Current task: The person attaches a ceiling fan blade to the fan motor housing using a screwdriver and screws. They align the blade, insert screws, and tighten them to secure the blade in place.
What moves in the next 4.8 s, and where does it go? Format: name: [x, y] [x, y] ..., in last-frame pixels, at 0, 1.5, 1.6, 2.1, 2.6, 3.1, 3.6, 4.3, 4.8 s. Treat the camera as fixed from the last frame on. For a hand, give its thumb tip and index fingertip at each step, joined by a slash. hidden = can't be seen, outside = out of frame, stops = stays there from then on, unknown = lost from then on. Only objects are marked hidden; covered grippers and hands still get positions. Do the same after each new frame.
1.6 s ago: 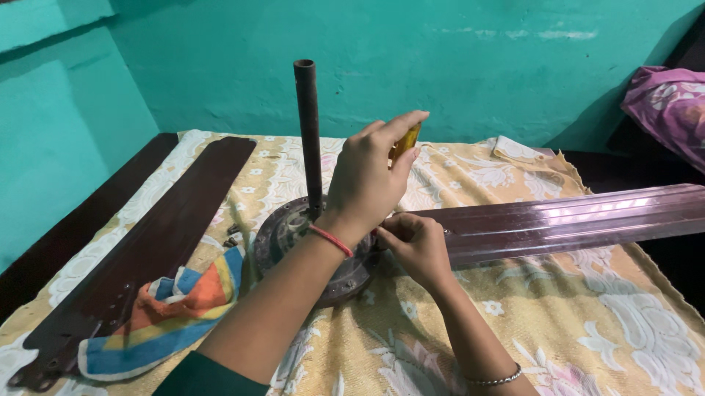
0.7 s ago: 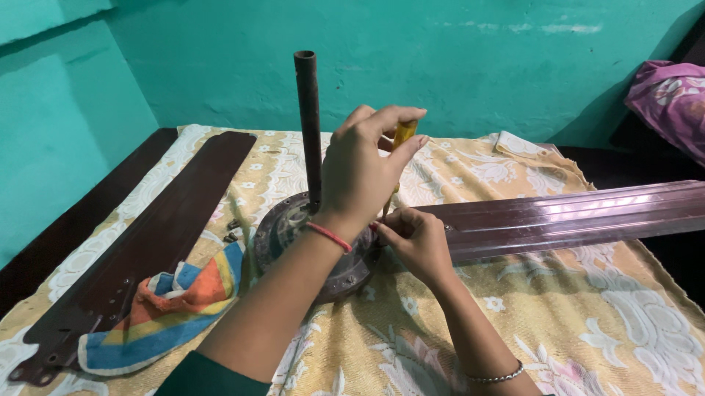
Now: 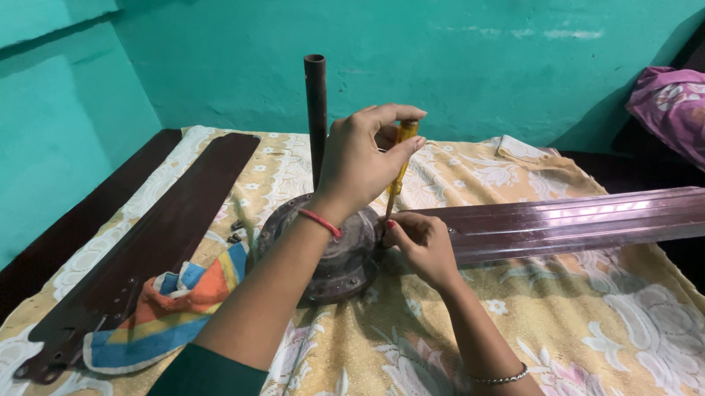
yellow-handled screwdriver: [399, 171] [399, 129] [398, 128] [387, 126] [383, 117] [389, 120] stops
left hand: [423, 141]/[422, 112] [416, 113]/[409, 153] [417, 112]/[410, 153] [403, 105]/[403, 127] [399, 103]/[396, 120] [406, 106]/[399, 123] [408, 107]/[402, 123] [399, 101]/[398, 134] [406, 105]/[404, 131]
right hand: [390, 224]/[381, 223] [417, 268]/[401, 214] [417, 267]/[401, 213] [407, 257]/[402, 215] [412, 262]/[402, 215] [409, 261]/[402, 215] [414, 263]/[402, 215] [406, 256]/[396, 219] [410, 255]/[396, 221]

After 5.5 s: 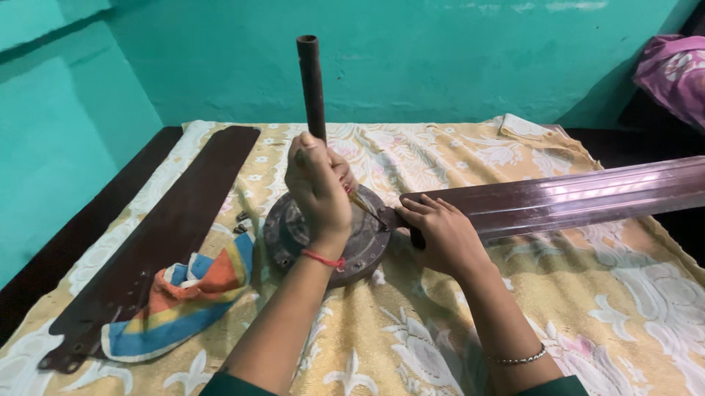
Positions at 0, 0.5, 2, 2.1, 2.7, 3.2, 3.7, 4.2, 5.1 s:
yellow-handled screwdriver: [355, 198] [372, 230] [343, 276] [337, 270] [377, 293] [370, 323] stops
maroon fan blade: [562, 201] [552, 202] [522, 202] [521, 200] [516, 200] [494, 207] stops
left hand: [311, 137]/[328, 163] [328, 165]/[341, 192] [322, 277]/[334, 265] [312, 267]/[327, 259] [333, 305]/[356, 288] [319, 282]/[327, 270] [241, 209]/[240, 205] [251, 237]/[244, 229] [283, 209]/[284, 191]
right hand: [409, 239]/[397, 204] [401, 238]/[396, 206] [394, 235]/[391, 198] [394, 239]/[391, 201] [394, 235]/[390, 202] [389, 250]/[378, 186] [368, 244]/[353, 210] [308, 266]/[299, 242] [478, 249]/[477, 255]

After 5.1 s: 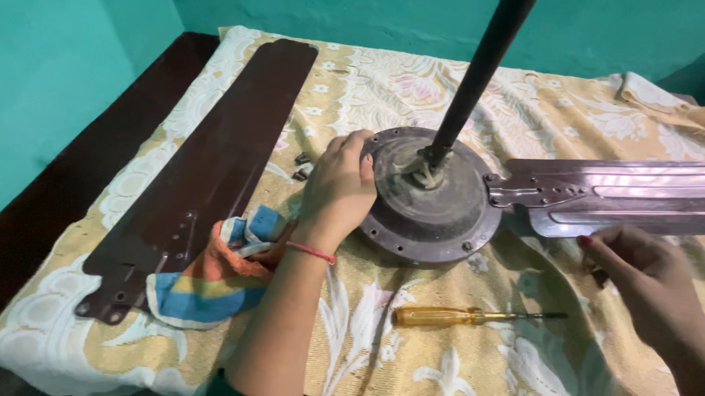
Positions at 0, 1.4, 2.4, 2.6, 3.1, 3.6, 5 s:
round fan motor housing with downrod: [425, 191] [419, 181] [431, 184] [423, 182] [424, 182] [431, 183] [430, 176]
maroon fan blade: [628, 197] [561, 55] [446, 38] [408, 29] [391, 31] [383, 37] [380, 37]
left hand: [367, 161]/[368, 136] [359, 162]/[346, 168] [368, 171]/[344, 188] [362, 171]/[345, 182] [360, 172]/[341, 180] [363, 173]/[344, 181] [279, 151]/[263, 152]
right hand: [596, 242]/[585, 247] [563, 107]/[527, 114] [490, 156]/[483, 182] [485, 164]/[479, 176] [485, 153]/[483, 177] [481, 145]/[481, 179] [440, 195]/[444, 190]

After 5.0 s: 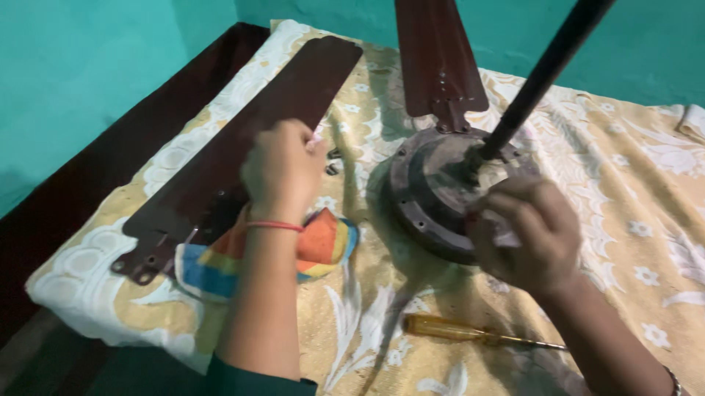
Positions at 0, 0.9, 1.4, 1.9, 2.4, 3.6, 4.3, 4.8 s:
maroon fan blade: [248, 137] [261, 136] [260, 126] [288, 11] outside [691, 237] outside outside
left hand: [323, 142]/[307, 141] [296, 182]/[246, 132] [289, 176]/[250, 131] [305, 117]/[244, 47] [330, 98]/[242, 4] [533, 297]/[581, 211] [536, 279]/[562, 263] [532, 252]/[556, 240]
right hand: [479, 208]/[485, 204] [305, 262]/[290, 222] [306, 263]/[294, 219] [308, 266]/[296, 220] [408, 203]/[394, 177] [564, 252]/[530, 259] [692, 246]/[669, 235] outside

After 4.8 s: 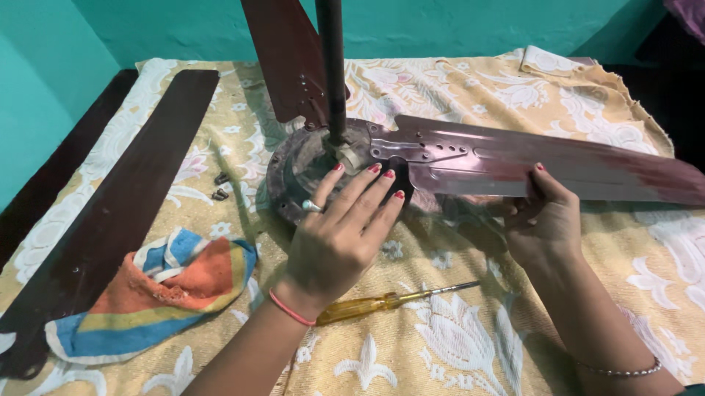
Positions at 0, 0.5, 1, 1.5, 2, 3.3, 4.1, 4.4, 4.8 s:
maroon fan blade: [540, 167] [544, 175] [429, 161] stops
small dark screw: hidden hidden hidden hidden hidden hidden hidden [202, 155] [238, 160]
left hand: [382, 215]/[396, 199] [367, 218]/[372, 202] [319, 171]/[315, 179] [170, 158]/[170, 169] [200, 196]/[207, 182] [197, 192]/[203, 192] [207, 180]/[207, 178] [198, 157]/[200, 149] [236, 170]/[236, 140]
right hand: [539, 164]/[540, 169] [527, 171]/[523, 174] [455, 193]/[427, 202] [402, 247]/[390, 233] [274, 271]/[249, 257] [224, 253]/[211, 228] [225, 258]/[214, 234] [229, 255]/[219, 231] [239, 188]/[225, 137]

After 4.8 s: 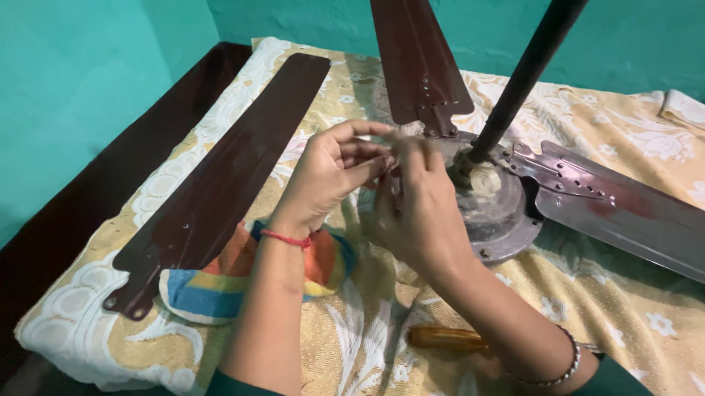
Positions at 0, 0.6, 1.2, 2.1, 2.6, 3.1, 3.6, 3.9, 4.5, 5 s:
maroon fan blade: [628, 211] [628, 211] outside outside outside outside outside outside outside outside
small dark screw: [391, 157] hidden hidden hidden hidden hidden hidden hidden [676, 226] [673, 221]
left hand: [383, 166]/[386, 136] [436, 155]/[417, 204] [533, 268]/[524, 253] [543, 277]/[530, 262] [640, 291]/[601, 279] [585, 245]/[606, 259] [590, 274]/[619, 296] [591, 268]/[614, 292] [592, 263]/[614, 285] [595, 260]/[630, 279]
right hand: [388, 186]/[392, 133] [525, 193]/[509, 180] [590, 235]/[606, 202] [600, 245]/[629, 190] [619, 244]/[626, 189] [628, 293]/[640, 228] [639, 246]/[648, 218] [634, 240]/[642, 215] [685, 224]/[693, 208] [681, 224]/[676, 210]

